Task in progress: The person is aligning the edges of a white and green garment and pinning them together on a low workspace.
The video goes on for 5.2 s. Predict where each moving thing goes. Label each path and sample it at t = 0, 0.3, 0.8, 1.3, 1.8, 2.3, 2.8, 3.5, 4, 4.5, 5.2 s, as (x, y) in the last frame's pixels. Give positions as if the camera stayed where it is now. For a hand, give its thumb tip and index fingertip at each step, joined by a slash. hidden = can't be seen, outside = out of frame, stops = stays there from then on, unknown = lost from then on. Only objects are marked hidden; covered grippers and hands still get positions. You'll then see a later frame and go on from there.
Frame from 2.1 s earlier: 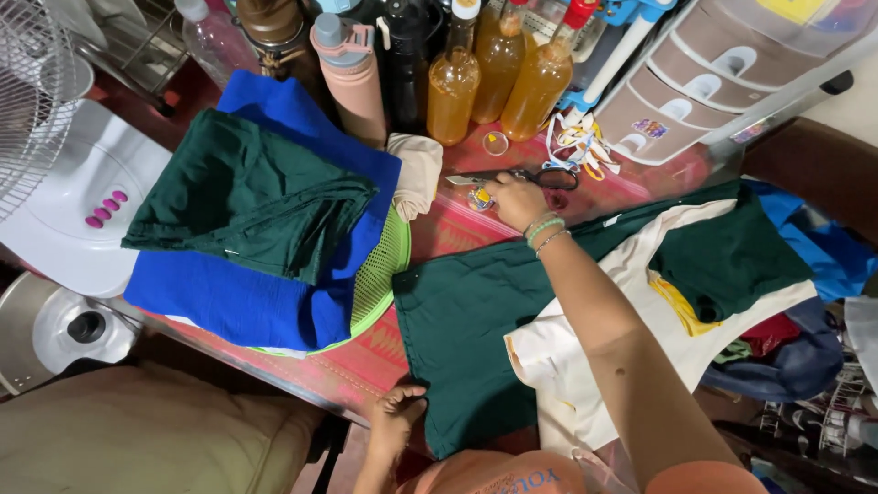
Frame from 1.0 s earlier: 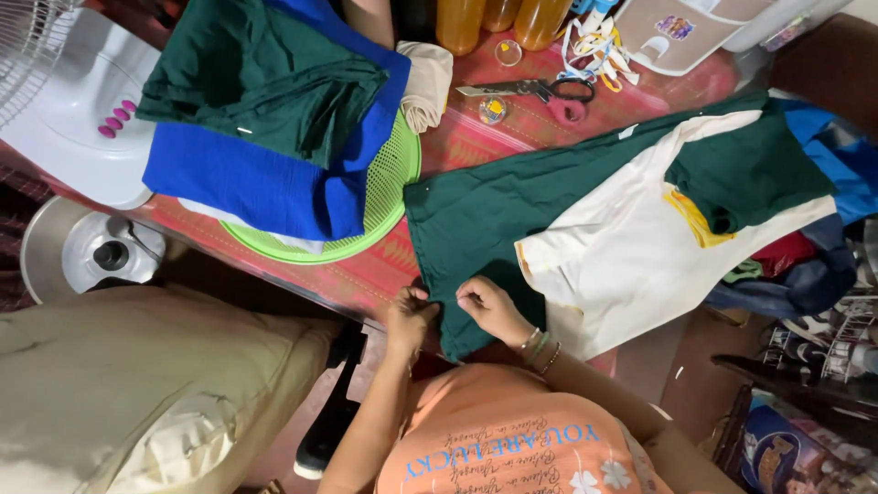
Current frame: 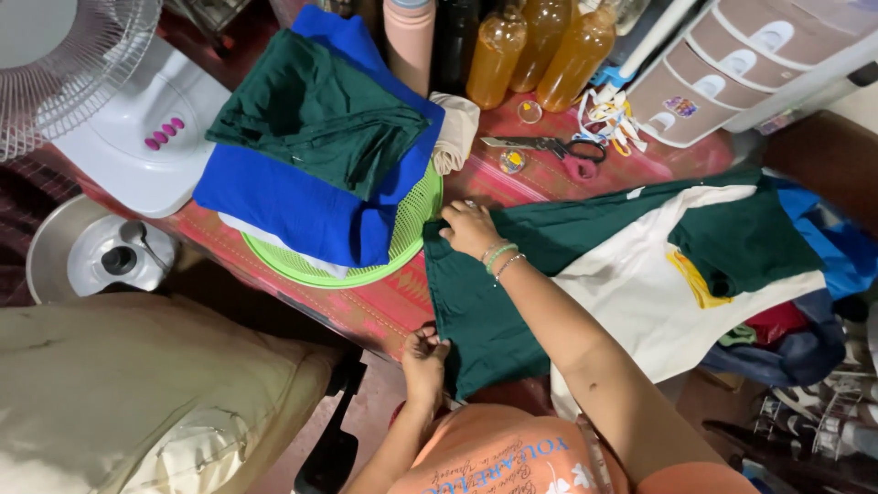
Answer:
dark green garment: (494, 295) (491, 288) (500, 286) (499, 286) (502, 289) (503, 288) (501, 288) (503, 286) (505, 282) (502, 281) (503, 261)
left hand: (448, 339)/(434, 330) (446, 338)/(440, 330) (447, 337)/(444, 325) (449, 338)/(449, 335) stops
right hand: (441, 232)/(444, 218) (440, 229)/(441, 218) (451, 209)/(447, 199) (450, 210)/(446, 203) (451, 211)/(447, 204) (452, 212)/(448, 206) (450, 210)/(446, 203) (451, 205)/(448, 199) (457, 201)/(454, 194) (455, 205)/(454, 199) (459, 343)/(461, 330)

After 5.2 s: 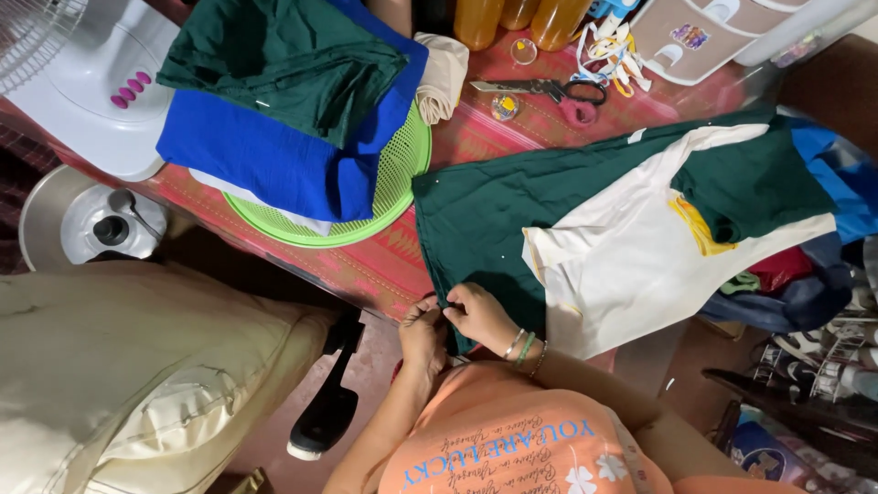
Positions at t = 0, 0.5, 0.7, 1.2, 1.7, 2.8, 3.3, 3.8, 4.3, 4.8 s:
left hand: (437, 305)/(437, 299) (441, 306)/(439, 299) (443, 305)/(440, 298) (447, 306)/(439, 297) (446, 306)/(437, 295) (456, 302)/(439, 294) (454, 305)/(437, 295) (449, 303)/(436, 296) stops
right hand: (447, 311)/(449, 299) (453, 305)/(451, 299) (451, 310)/(451, 302) (461, 306)/(456, 300) (456, 311)/(455, 303) (459, 309)/(459, 298) (468, 304)/(463, 298) (464, 309)/(459, 302) stops

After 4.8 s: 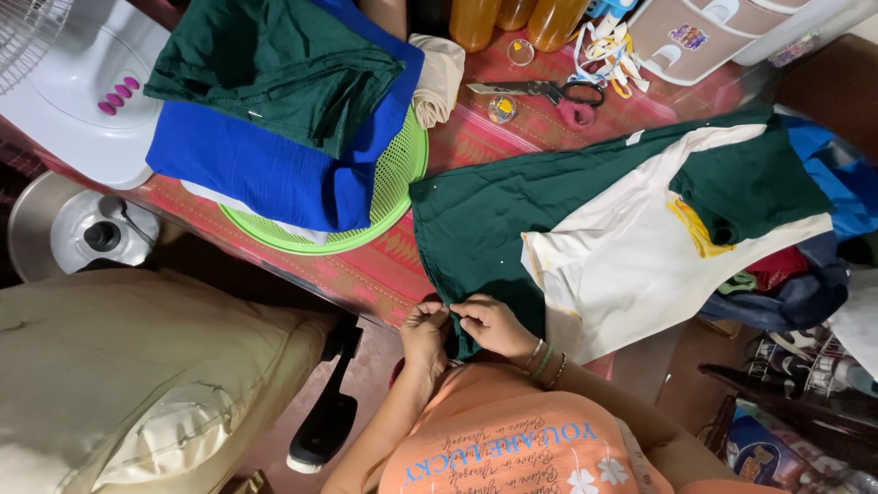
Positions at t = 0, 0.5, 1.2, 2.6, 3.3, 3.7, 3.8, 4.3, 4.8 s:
dark green garment: (490, 228) (503, 208) (478, 243) (481, 217) stops
small white-headed pin: (501, 262) (501, 262) (501, 262) hidden hidden hidden hidden (434, 300) hidden
left hand: (447, 305)/(437, 307) (441, 302)/(426, 299) (430, 296)/(427, 296) (428, 291)/(410, 294) (431, 292)/(415, 295) (432, 292)/(415, 297) (433, 292)/(415, 297) (435, 293)/(419, 297) (436, 294)/(419, 285)
right hand: (462, 320)/(450, 308) (443, 226)/(436, 209) (434, 169)/(430, 160) (495, 243)/(499, 241) (450, 295)/(455, 297) (448, 294)/(452, 298) (446, 295)/(451, 297) (440, 302)/(447, 303) (445, 303)/(450, 305)

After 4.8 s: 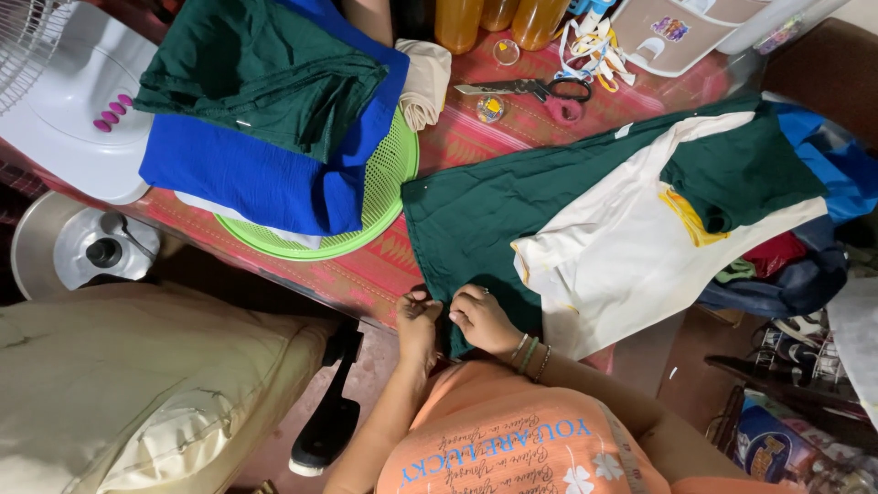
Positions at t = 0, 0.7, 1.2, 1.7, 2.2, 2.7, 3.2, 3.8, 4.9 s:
dark green garment: (480, 226) (479, 228) (479, 226) (481, 225) (499, 203) stops
white garment with yellow trim: (628, 248) (628, 248) (628, 248) (628, 248) (628, 248) (628, 248) (632, 256) (615, 235) (627, 208)
left hand: (439, 303)/(422, 294) (438, 302)/(426, 298) (429, 298)/(416, 297) (434, 292)/(419, 285) (468, 228)/(456, 191) (484, 228)/(468, 194) (535, 236)/(543, 225) (524, 192)/(508, 148) (586, 266)/(587, 228)
right hand: (449, 312)/(454, 313) (447, 310)/(456, 314) (451, 322)/(453, 310) (466, 357)/(457, 305) (491, 331)/(476, 321) (559, 391)/(544, 376) (617, 374)/(610, 360) (600, 345)/(599, 320) (602, 346)/(598, 318)

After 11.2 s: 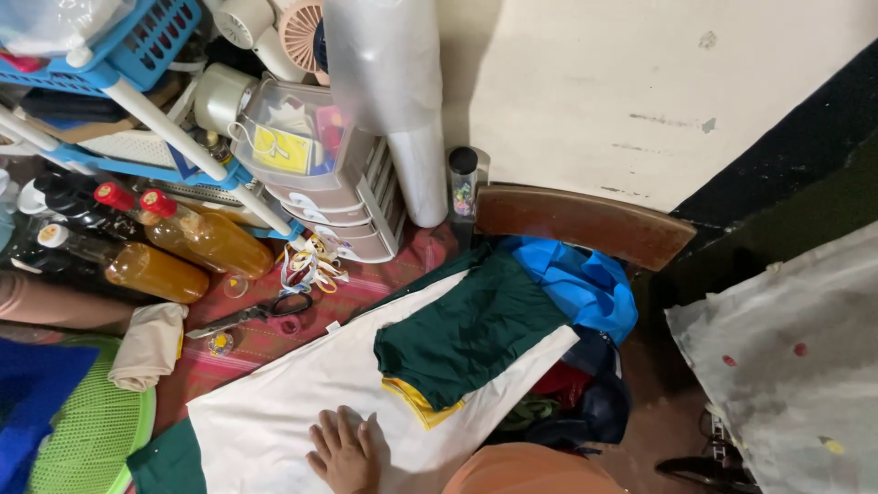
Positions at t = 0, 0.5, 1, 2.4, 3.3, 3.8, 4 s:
clear tube of colorful clips: (464, 196) (464, 196) (464, 196) (487, 300) (440, 343) (380, 312) (344, 290)
black tube cap: (464, 161) (464, 161) (464, 161) (527, 228) (469, 298) (458, 289) (422, 371)
right hand: (363, 418)/(330, 404) (330, 443)/(310, 423) (531, 315)/(525, 296) (513, 243)/(509, 232) (438, 315)/(440, 292) (447, 315)/(436, 287) (418, 389)/(405, 364)

